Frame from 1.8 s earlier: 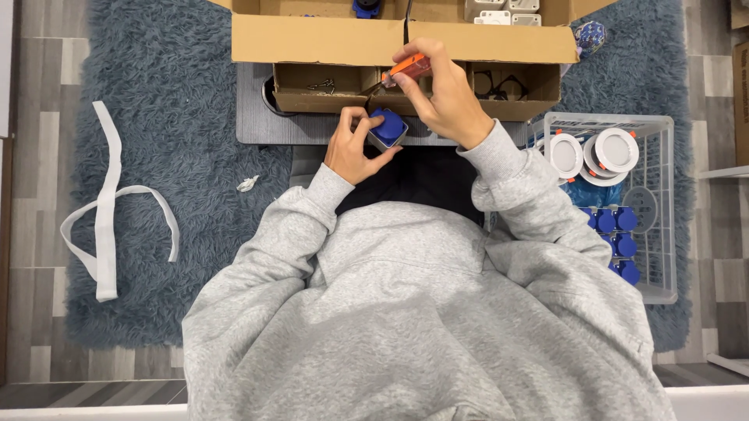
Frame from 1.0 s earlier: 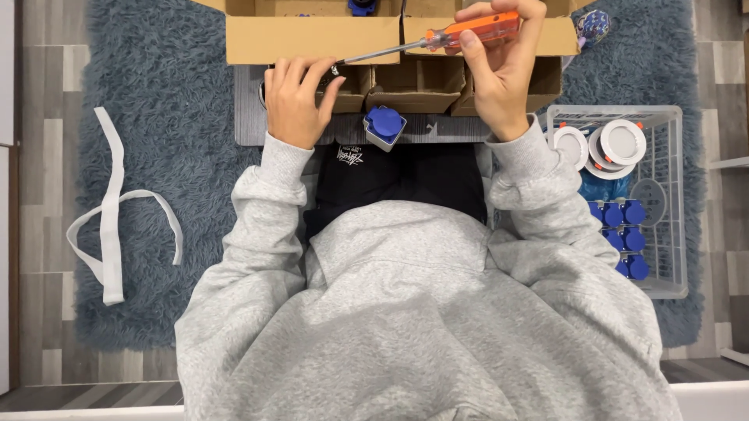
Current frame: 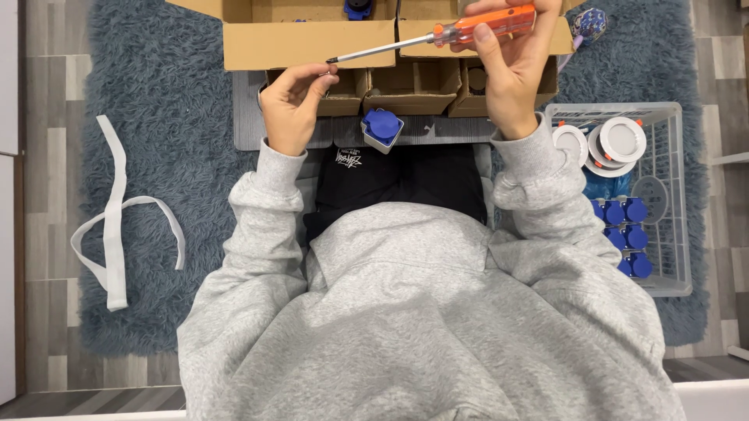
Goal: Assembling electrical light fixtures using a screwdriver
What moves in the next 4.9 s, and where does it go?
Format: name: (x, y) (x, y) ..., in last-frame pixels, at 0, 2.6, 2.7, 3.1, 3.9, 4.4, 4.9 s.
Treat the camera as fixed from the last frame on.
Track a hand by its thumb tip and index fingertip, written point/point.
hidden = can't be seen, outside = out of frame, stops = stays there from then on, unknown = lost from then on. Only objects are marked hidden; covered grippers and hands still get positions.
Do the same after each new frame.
orange-handled screwdriver: (440, 35) hidden (413, 59) (409, 60) (406, 51) stops
small dark screw: (332, 61) hidden (392, 117) (392, 119) hidden hidden hidden
left hand: (332, 82)/(328, 70) (391, 143)/(383, 122) (391, 143)/(382, 121) (392, 143)/(382, 121) (391, 138)/(383, 115) stops

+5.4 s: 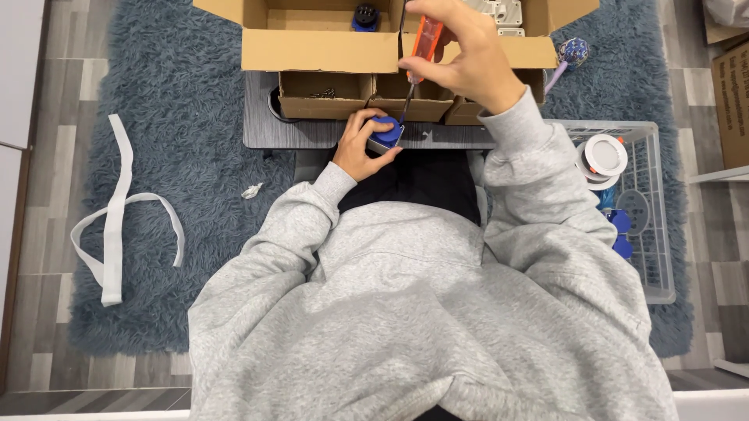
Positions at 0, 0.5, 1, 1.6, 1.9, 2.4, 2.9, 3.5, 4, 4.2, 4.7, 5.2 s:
orange-handled screwdriver: (418, 67) (419, 72) (421, 72) (424, 72) (424, 72) (424, 74) (423, 76) (425, 77) (422, 77) (421, 79) (423, 49) (398, 61)
right hand: (403, 61)/(411, 7) (426, 75)/(411, 12) (404, 60)/(415, 9) (400, 66)/(414, 12) (433, 72)/(413, 12) (406, 66)/(412, 22) (434, 77)/(413, 17) (421, 75)/(412, 20) (409, 73)/(414, 26) (405, 71)/(420, 19) (434, 46)/(458, 14) (418, 60)/(438, 35)

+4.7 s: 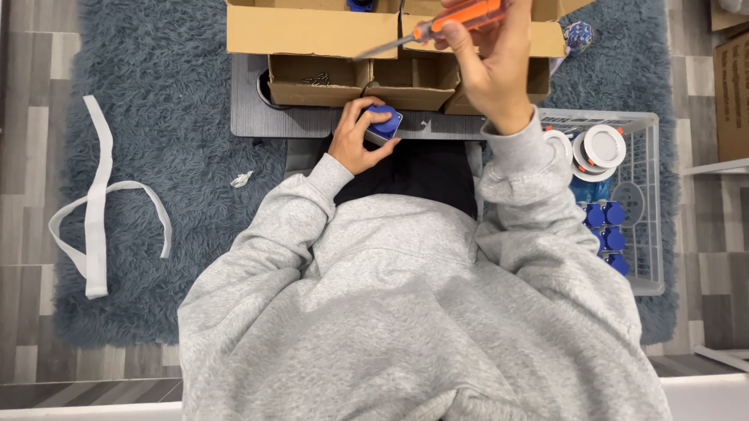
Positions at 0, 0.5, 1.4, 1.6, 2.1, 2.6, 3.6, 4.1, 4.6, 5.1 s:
orange-handled screwdriver: (431, 29) (403, 42) (386, 68) (397, 58) (430, 54) (440, 61) (457, 102) (408, 119) (364, 106) (355, 75)
small dark screw: hidden hidden hidden hidden (336, 69) (335, 69) (346, 110) (357, 111) (369, 111) (381, 113)
left hand: (396, 139)/(388, 117) (398, 139)/(391, 113) (391, 138)/(392, 109) (389, 126)/(381, 97) (334, 76)/(333, 65) (326, 76)/(327, 70) (342, 117)/(337, 109) (401, 150)/(411, 115) (371, 115)/(353, 64) (352, 65)/(329, 37)
right hand: (443, 27)/outside (425, 42)/(448, 14) (392, 65)/(401, 36) (411, 57)/(428, 27) (459, 49)/(487, 25) (474, 59)/(502, 35) (488, 107)/(526, 82) (399, 131)/(420, 91) (392, 138)/(413, 95) (378, 141)/(393, 112)

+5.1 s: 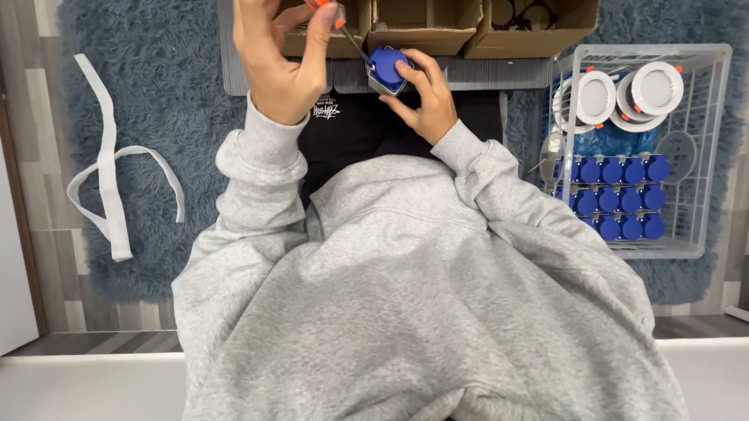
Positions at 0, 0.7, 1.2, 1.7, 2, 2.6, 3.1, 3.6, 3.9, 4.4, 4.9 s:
orange-handled screwdriver: (337, 20) (354, 13) (358, 13) (360, 13) (362, 12) (360, 9) (362, 14) (364, 8) (365, 3) (361, 8) (360, 15)
left hand: (334, 7)/outside outside outside outside (375, 3)/outside (391, 8)/outside outside outside outside (383, 1)/outside outside

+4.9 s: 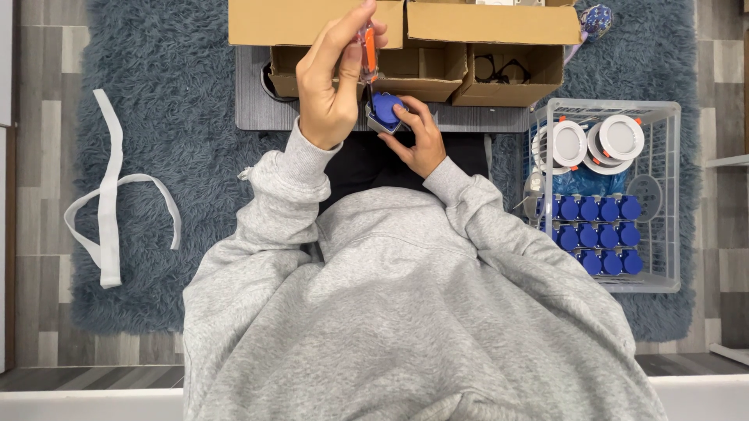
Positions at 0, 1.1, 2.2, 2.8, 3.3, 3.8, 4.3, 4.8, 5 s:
left hand: (364, 45)/(372, 11) (383, 53)/(377, 14) (386, 61)/(372, 17) (384, 56)/(373, 14) (393, 63)/(375, 14) (391, 62)/(376, 16) (398, 67)/(384, 21) (391, 65)/(382, 22) (375, 59)/(380, 21)

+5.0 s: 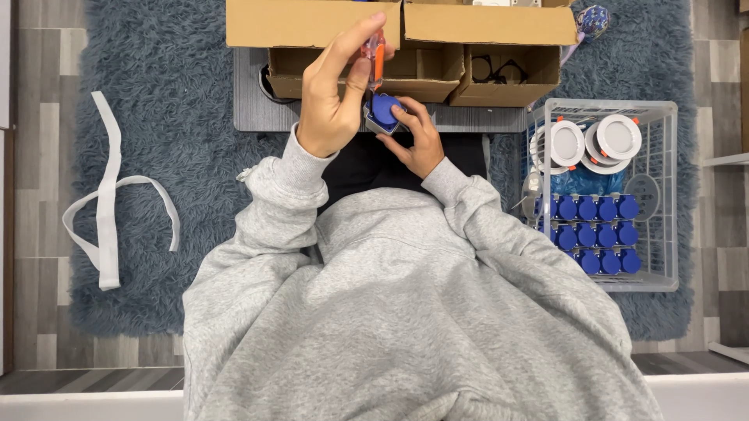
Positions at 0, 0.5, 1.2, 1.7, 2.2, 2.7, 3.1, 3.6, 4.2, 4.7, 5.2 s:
orange-handled screwdriver: (374, 70) (371, 64) (290, 49) (303, 52) (265, 46) (271, 75) (290, 79) (296, 82) (258, 71) (232, 72) (244, 75)
small dark screw: hidden hidden hidden hidden (342, 58) (387, 88) (397, 100) (401, 105) (375, 79) (347, 72) (362, 79)
left hand: (374, 59)/(379, 22) (386, 72)/(379, 23) (309, 54)/(259, 27) (321, 57)/(281, 19) (273, 45)/(185, 22) (260, 67)/(149, 49) (285, 76)/(177, 46) (289, 80)/(184, 46) (247, 65)/(131, 51) (214, 65)/(97, 63) (227, 68)/(112, 61)
right hand: (379, 136)/(393, 106) (378, 137)/(391, 106) (378, 135)/(393, 106) (378, 134)/(392, 106) (377, 135)/(391, 106) (401, 119)/(409, 88) (402, 112)/(401, 93) (398, 114)/(403, 102) (377, 82)/(378, 71) (353, 70)/(343, 66) (382, 76)/(378, 69)

